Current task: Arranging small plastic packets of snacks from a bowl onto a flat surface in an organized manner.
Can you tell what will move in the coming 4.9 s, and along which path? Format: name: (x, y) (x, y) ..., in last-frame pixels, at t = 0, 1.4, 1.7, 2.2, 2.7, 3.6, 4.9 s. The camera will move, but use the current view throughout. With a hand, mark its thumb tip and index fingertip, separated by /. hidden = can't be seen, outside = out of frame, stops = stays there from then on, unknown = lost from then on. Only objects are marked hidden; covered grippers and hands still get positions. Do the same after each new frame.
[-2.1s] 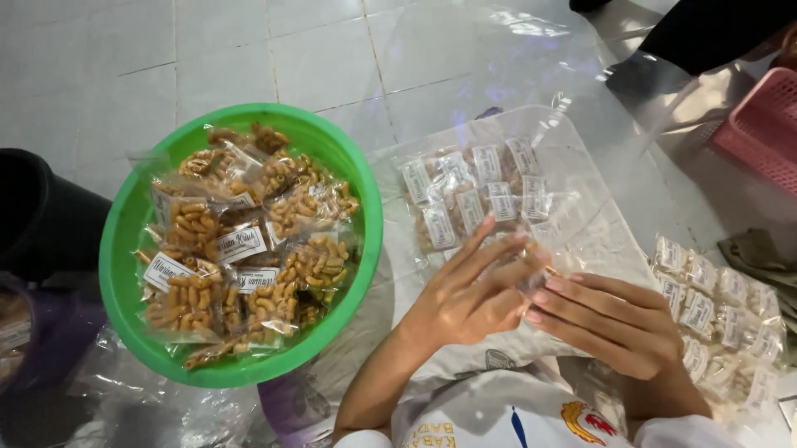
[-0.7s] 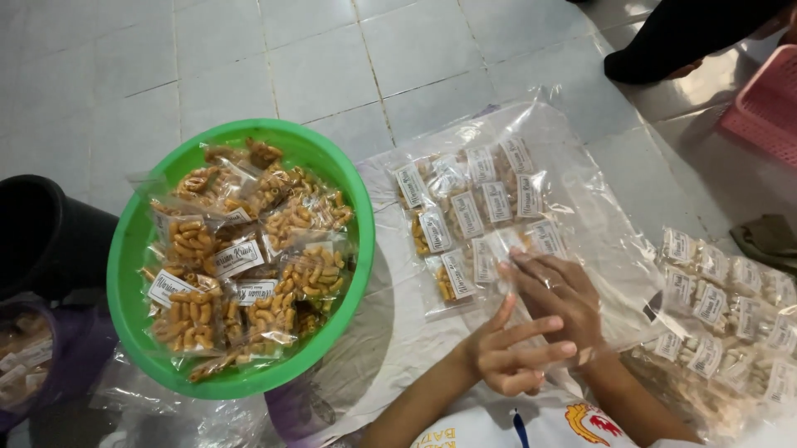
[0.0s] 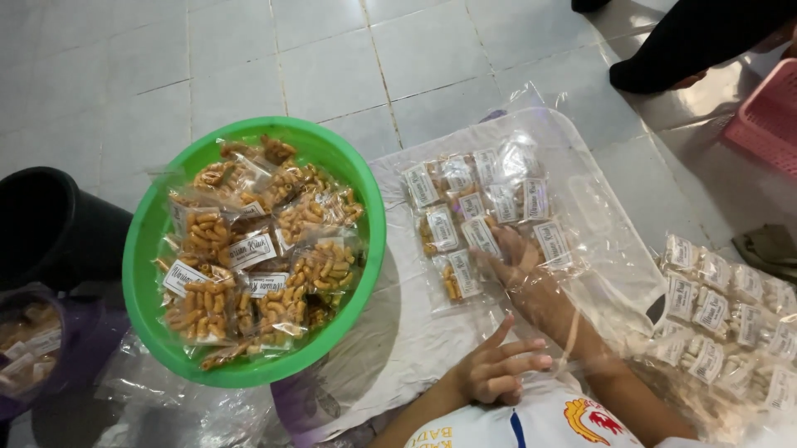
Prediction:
small labeled snack packet: (481, 239) (417, 196) (427, 187) (459, 181) (456, 185) (444, 191) (449, 182)
small labeled snack packet: (204, 233) (204, 233) (204, 233) (204, 233) (204, 233) (204, 233) (230, 224)
left hand: (526, 383)/(517, 382) (419, 233)/(393, 222) (429, 206)/(406, 191) (454, 206)/(410, 187) (465, 212)/(428, 185) (455, 199)/(454, 204) (239, 235)/(216, 219)
right hand: (482, 279)/(464, 256) (445, 215)/(434, 195) (455, 213)/(459, 194) (482, 199)/(491, 175) (473, 194)/(475, 182) (474, 186)/(478, 169) (608, 329)/(572, 295)

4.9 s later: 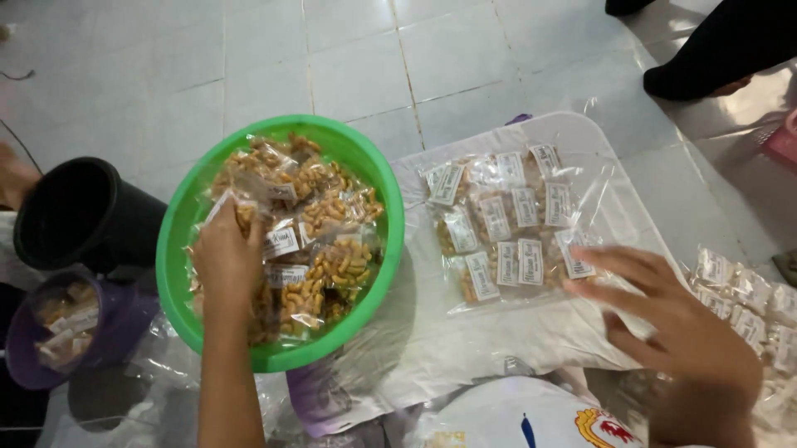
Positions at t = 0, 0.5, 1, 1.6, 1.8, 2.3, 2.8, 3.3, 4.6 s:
large clear plastic bag: (513, 249) (513, 249) (513, 249) (513, 249) (513, 249) (513, 249) (513, 249) (524, 237) (541, 230)
small labeled snack packet: (247, 207) (477, 330) (491, 321) (499, 328) (489, 343) (503, 342) (566, 252) (604, 262) (621, 355)
left hand: (255, 218)/(234, 202) (474, 355)/(481, 306) (497, 355)/(454, 312) (470, 319)/(464, 317) (469, 331)/(463, 333) (498, 345)/(456, 302) (512, 276)/(501, 240) (553, 206)/(518, 176) (561, 292)/(563, 280)
right hand: (612, 328)/(575, 291) (518, 367)/(504, 300) (516, 334)/(512, 281) (530, 317)/(543, 284) (516, 342)/(508, 306) (513, 364)/(509, 326) (566, 255)/(568, 235) (610, 266)/(607, 221) (629, 363)/(613, 352)

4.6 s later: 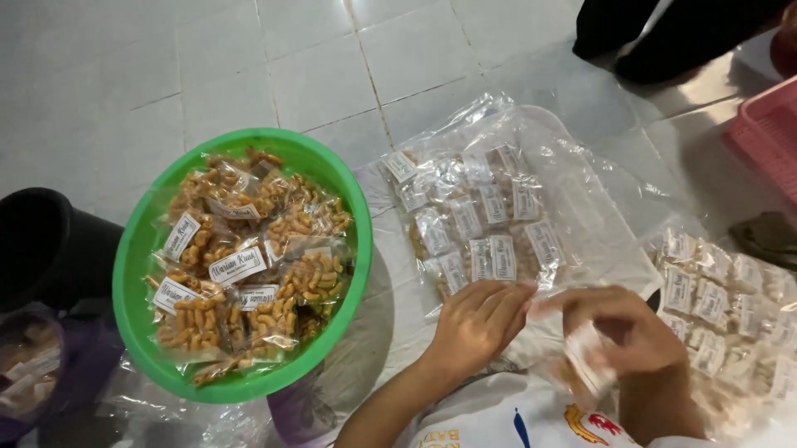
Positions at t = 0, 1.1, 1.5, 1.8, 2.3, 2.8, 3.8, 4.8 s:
large clear plastic bag: (501, 236) (502, 244) (501, 247) (499, 253) (508, 261) (505, 262) (489, 253) (498, 264)
small labeled snack packet: (585, 358) (564, 331) (517, 285) (495, 266) (480, 239) (497, 206) (446, 177) (451, 175)
left hand: (523, 299)/(524, 288) (548, 330)/(550, 312) (562, 353)/(564, 350) (567, 376)/(574, 375) (555, 403)/(565, 389) (554, 405)/(557, 401) (543, 389)/(545, 388) (456, 250)/(437, 215)
right hand: (594, 365)/(579, 355) (558, 329)/(546, 289) (533, 293)/(537, 256) (508, 258)/(503, 231) (484, 257)/(505, 208) (509, 222)/(515, 193) (460, 193)/(464, 175) (474, 240)/(474, 218)

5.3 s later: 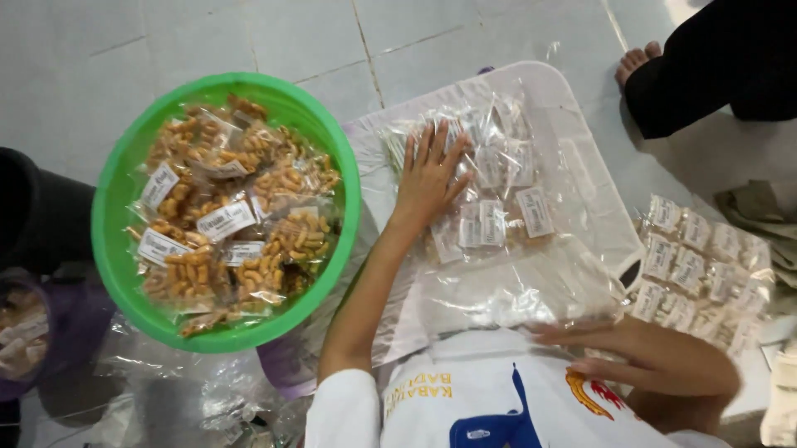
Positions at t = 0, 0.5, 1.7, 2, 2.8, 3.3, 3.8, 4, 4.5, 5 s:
small labeled snack packet: hidden hidden hidden hidden hidden (572, 196) (522, 206) (518, 214) (500, 199) (495, 213)
left hand: (470, 173)/(460, 131) (460, 250)/(460, 218) (490, 311)/(494, 303) (381, 284)/(379, 270) (315, 234)/(314, 228) (496, 189)/(499, 184) (477, 197)/(482, 194) (485, 203)/(487, 197) (496, 220)/(491, 211) (475, 216)/(488, 219)
right hand: (575, 361)/(539, 340) (646, 348)/(603, 325) (556, 229)/(550, 203) (540, 233)/(545, 180) (539, 232)/(534, 200) (545, 226)/(568, 186) (538, 226)/(541, 161) (517, 205)/(507, 180) (520, 197)/(510, 189) (515, 193)/(512, 169)

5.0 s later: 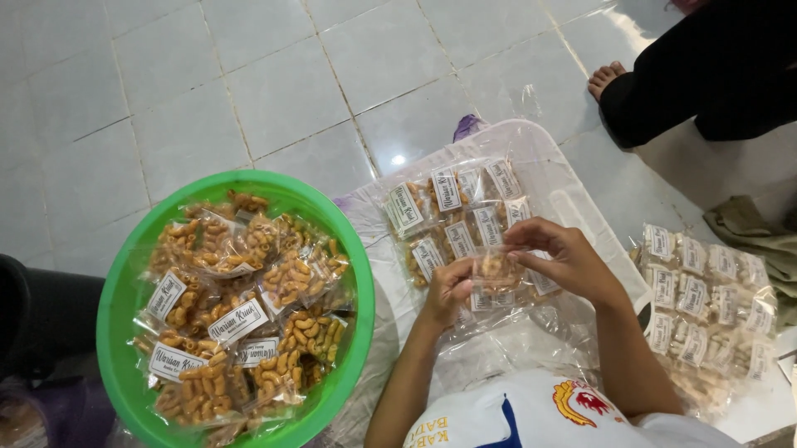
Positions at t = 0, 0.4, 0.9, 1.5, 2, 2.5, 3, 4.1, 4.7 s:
small labeled snack packet: (494, 279) (495, 267) (504, 269) (499, 275) (508, 253) (535, 231) (665, 339) (623, 385) (674, 418)
left hand: (475, 284)/(487, 280) (494, 281)/(487, 282) (501, 291)/(493, 272) (492, 277)/(492, 271) (472, 266)/(455, 228) (499, 386)/(498, 344) (505, 354)/(502, 344) (558, 359)/(552, 341) (553, 339)/(546, 339)
right hand: (512, 260)/(506, 237) (510, 261)/(498, 239) (510, 280)/(492, 253) (522, 254)/(527, 267) (518, 259)/(513, 248) (540, 235)/(541, 234) (657, 339)/(658, 340) (643, 375)/(568, 358) (676, 432)/(660, 417)

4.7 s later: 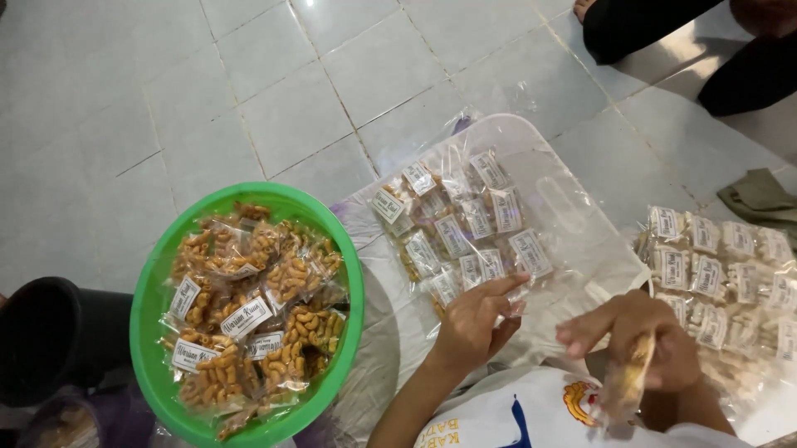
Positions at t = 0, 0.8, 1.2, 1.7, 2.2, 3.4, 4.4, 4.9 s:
small labeled snack packet: (630, 371) (536, 294) (506, 253) (468, 211) (450, 182) (458, 170) (459, 174) (448, 173)
left hand: (520, 309)/(510, 308) (544, 320)/(540, 325) (553, 343)/(535, 354) (543, 347)/(518, 352) (560, 362)/(560, 354) (464, 244)/(442, 213) stops
right hand: (630, 383)/(619, 372) (553, 304)/(554, 288) (514, 271)/(517, 253) (480, 231)/(477, 220) (462, 199)/(465, 181) (463, 183)/(473, 164) (467, 184)/(477, 157) (458, 176)/(460, 152)

